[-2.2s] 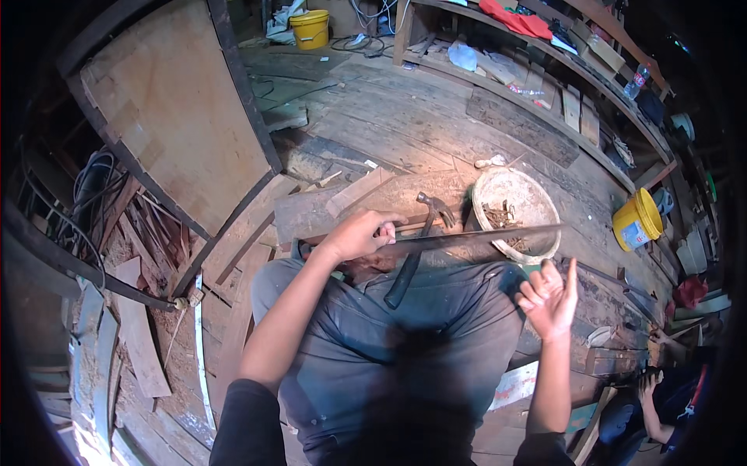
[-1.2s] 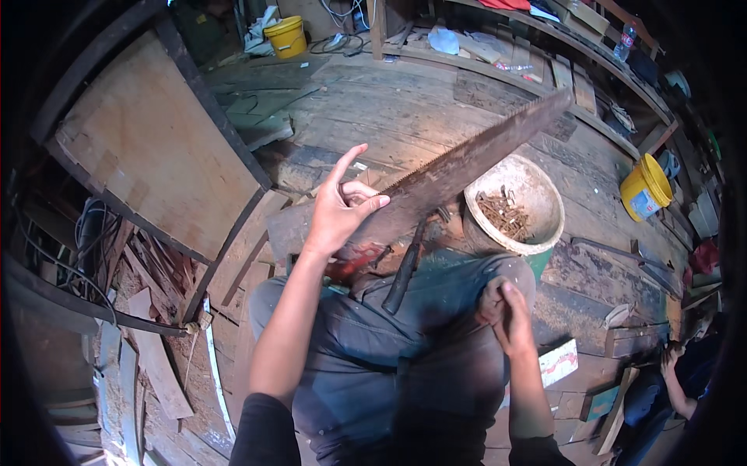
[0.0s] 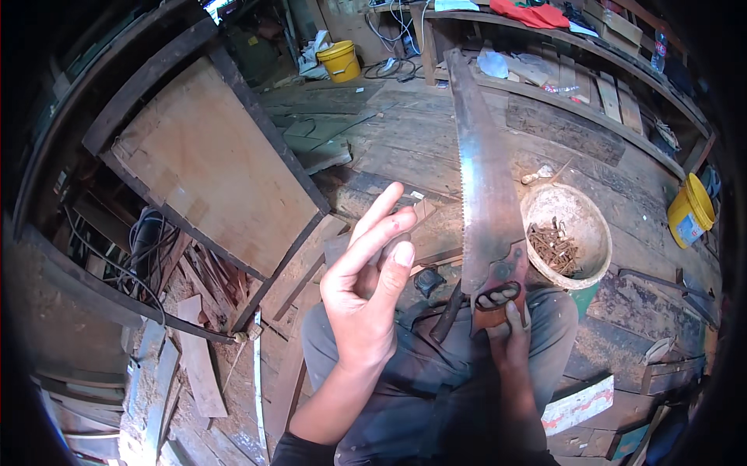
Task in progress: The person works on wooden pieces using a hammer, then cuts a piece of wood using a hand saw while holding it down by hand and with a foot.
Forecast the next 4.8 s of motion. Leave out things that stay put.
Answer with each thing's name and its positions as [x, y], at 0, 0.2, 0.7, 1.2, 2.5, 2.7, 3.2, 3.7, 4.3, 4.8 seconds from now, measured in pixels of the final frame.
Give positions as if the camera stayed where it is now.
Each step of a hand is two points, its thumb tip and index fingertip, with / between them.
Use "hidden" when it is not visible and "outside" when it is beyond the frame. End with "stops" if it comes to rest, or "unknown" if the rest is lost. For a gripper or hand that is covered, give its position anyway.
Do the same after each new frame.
hand saw with red handle: [490, 216] [487, 215] [488, 228] [475, 251] stops
left hand: [411, 248]/[405, 212] [420, 247]/[420, 222] [429, 247]/[424, 226] [397, 246]/[387, 225] [388, 249]/[380, 223] [387, 248]/[380, 223] [394, 250]/[382, 223] [390, 248]/[380, 219] [384, 251]/[377, 220] [387, 254]/[379, 221]
right hand: [510, 304]/[507, 287] [508, 302]/[506, 285] [509, 302]/[510, 286] [493, 311]/[495, 306] [466, 302]/[483, 282] [465, 300]/[482, 280] [467, 300]/[483, 276] [464, 304]/[476, 280] [464, 306]/[479, 277] [466, 306]/[485, 280]

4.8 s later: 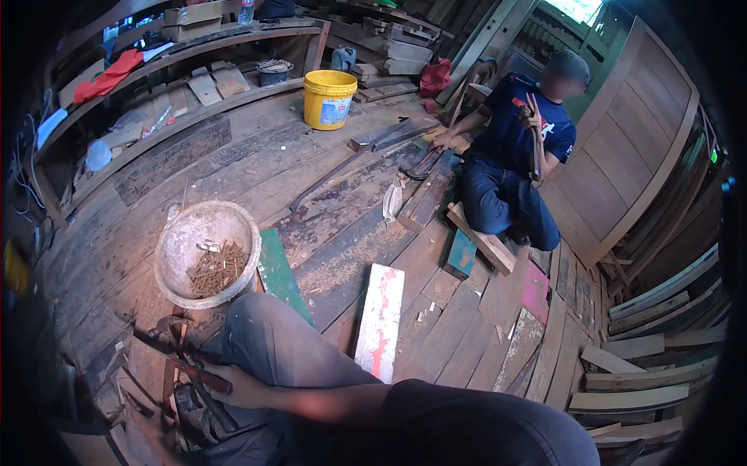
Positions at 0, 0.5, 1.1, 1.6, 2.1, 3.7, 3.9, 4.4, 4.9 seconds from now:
hand saw with red handle: [170, 354] [182, 367] [147, 385] [160, 387] [155, 381] [135, 376] [138, 378] [144, 392] [140, 390]
claw hammer with black handle: [195, 384] [195, 384] [195, 384] [195, 384] [195, 384] [195, 384] [195, 384] [195, 384] [187, 366]
short flat wooden piece: hidden hidden [140, 382] [142, 382] [143, 382] [142, 378] [139, 379] [134, 368] [133, 368]
left hand: [157, 410]/[127, 395] [140, 401]/[127, 405] [143, 386]/[121, 386] [136, 381]/[120, 383] [138, 378]/[121, 377] [136, 379]/[123, 380] [136, 379]/[122, 381] [129, 395]/[127, 390] [122, 397]/[131, 390]
right hand: [212, 390]/[197, 359] [213, 391]/[210, 380] [209, 399]/[214, 398] [221, 401]/[226, 397] [232, 391]/[237, 388] [175, 394]/[176, 393] [177, 397]/[180, 397] [206, 418]/[186, 409] [187, 364]/[186, 354]

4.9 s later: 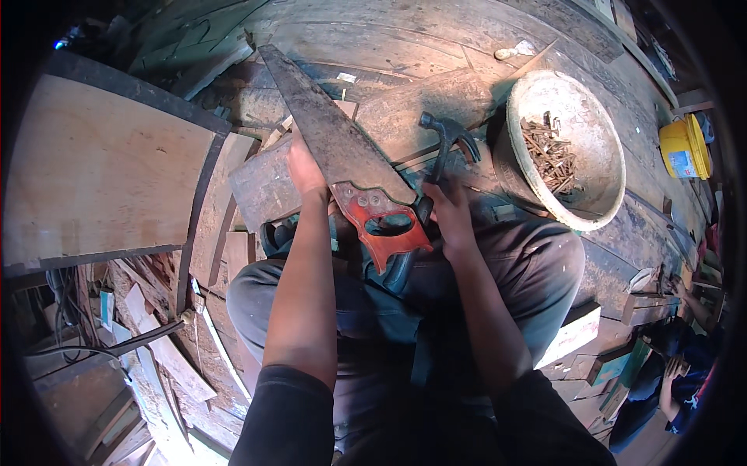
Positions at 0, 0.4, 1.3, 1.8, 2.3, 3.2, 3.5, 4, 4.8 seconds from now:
hand saw with red handle: [341, 154] [341, 154] [364, 134] [345, 89] [344, 105] [336, 102] [322, 97] [337, 106] [329, 102]
claw hammer with black handle: [430, 189] [449, 162] [438, 67] stops
short flat wooden piece: [343, 112] [347, 109] [333, 137] [338, 127] [335, 126] [331, 120] [317, 110] stops
left hand: [297, 127]/[314, 128] [308, 134]/[308, 124] [323, 136]/[280, 114] [353, 137]/[308, 105] [338, 129]/[299, 107] [334, 114]/[307, 98] [323, 104]/[293, 92] [323, 103]/[294, 89] [326, 110]/[296, 98]
right hand: [429, 186]/[436, 174] [437, 174]/[434, 168] [427, 189]/[421, 145] [397, 139]/[397, 130] [383, 171]/[388, 180] [365, 172]/[372, 179] [350, 167]/[354, 165] [358, 174]/[369, 180] [355, 174]/[362, 174]

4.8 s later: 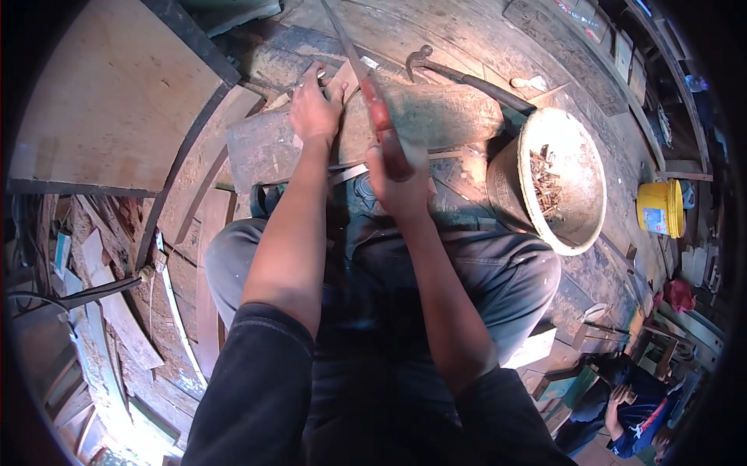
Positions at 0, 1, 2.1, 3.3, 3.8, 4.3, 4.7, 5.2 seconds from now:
hand saw with red handle: [364, 79] [384, 109] [410, 174] [398, 141] [386, 101] [395, 107] [406, 161] [405, 132]
short flat wooden piece: [341, 85] [349, 99] [353, 99] [364, 108] [362, 101] [357, 103] [367, 105] [365, 103]
left hand: [346, 87]/[320, 67] [364, 99]/[336, 73] [359, 98]/[331, 67] [371, 108]/[355, 85] [370, 115]/[346, 81] [366, 113]/[343, 79] [373, 119]/[353, 82] [373, 117]/[351, 84]
right hand: [373, 155]/[378, 157] [396, 181]/[398, 185] [434, 277]/[438, 281] [395, 215]/[399, 219] [390, 181]/[394, 184] [397, 185]/[405, 187] [407, 252]/[414, 255] [398, 210]/[404, 216]

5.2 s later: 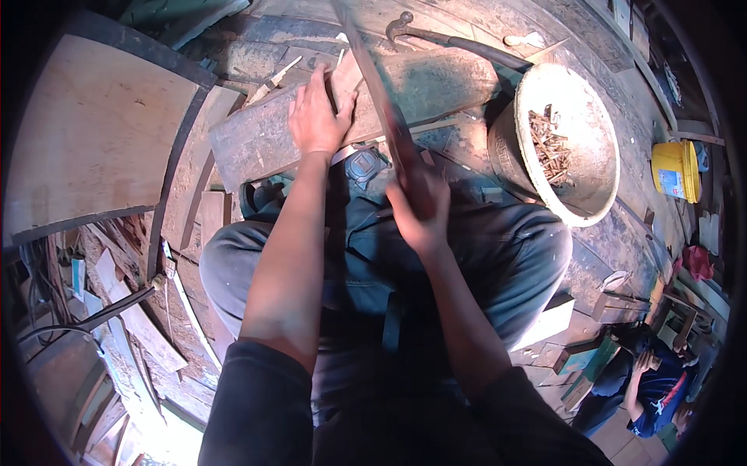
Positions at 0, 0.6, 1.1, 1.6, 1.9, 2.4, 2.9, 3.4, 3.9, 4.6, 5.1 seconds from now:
hand saw with red handle: [385, 107] [395, 123] [379, 107] [401, 151] [381, 102] [402, 127] [430, 217] [450, 100] [358, 95] [321, 110] [318, 103]
short flat wooden piece: [343, 82] [345, 75] [344, 75] [349, 76] [352, 74] [355, 90] [361, 87] [329, 95] [304, 103] stops
left hand: [354, 95]/[326, 65] [353, 93]/[329, 62] [352, 89]/[328, 62] [354, 92]/[334, 66] [357, 91]/[337, 64] [359, 109]/[344, 81] [362, 105]/[342, 70] [335, 118]/[307, 75] [283, 93]/[259, 76] [292, 97]/[262, 88] [296, 101]/[267, 88]
right hand: [387, 192]/[395, 197] [408, 230]/[416, 235] [395, 217]/[405, 218] [415, 260]/[424, 265] [400, 198]/[407, 200] [419, 223]/[428, 228] [440, 340]/[446, 349] [471, 193]/[472, 156] [398, 179]/[402, 179] [354, 196]/[363, 202] [354, 198]/[354, 196]

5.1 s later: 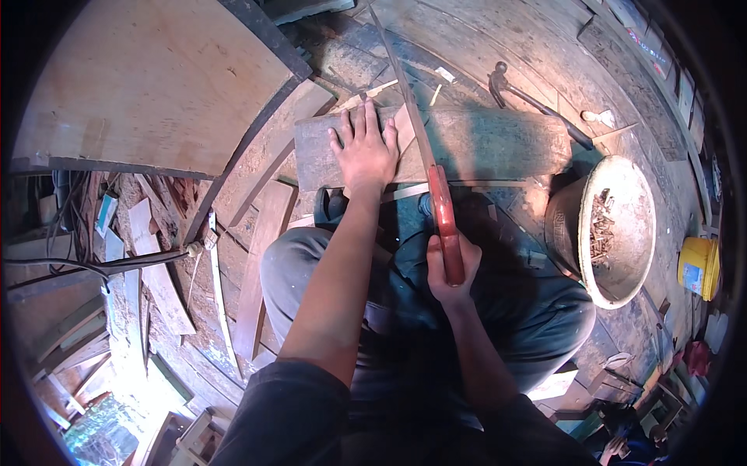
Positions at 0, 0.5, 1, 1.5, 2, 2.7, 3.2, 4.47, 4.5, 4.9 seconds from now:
hand saw with red handle: [423, 140] [426, 158] [414, 112] [423, 134] [425, 149] [427, 154] [427, 149] [431, 142] [429, 140] [420, 129]
short flat wooden piece: [399, 133] [398, 129] [394, 127] [407, 133] [404, 151] [400, 150] [405, 151] [393, 169] stops
left hand: [391, 123]/[364, 101] [389, 120]/[363, 99] [394, 118]/[363, 96] [405, 121]/[376, 91] [393, 134]/[366, 109] [416, 161]/[379, 112] [407, 156]/[376, 110] [193, 280]/[161, 257] [193, 305]/[165, 285] [209, 375]/[190, 365]
right hand: [432, 237]/[431, 236] [434, 262]/[438, 257] [437, 202]/[442, 206] [418, 224]/[425, 223] [429, 241]/[435, 244] [443, 246]/[447, 251] [436, 224]/[439, 226] [439, 213]/[454, 206] [440, 213]/[457, 205] [451, 203]/[486, 183]

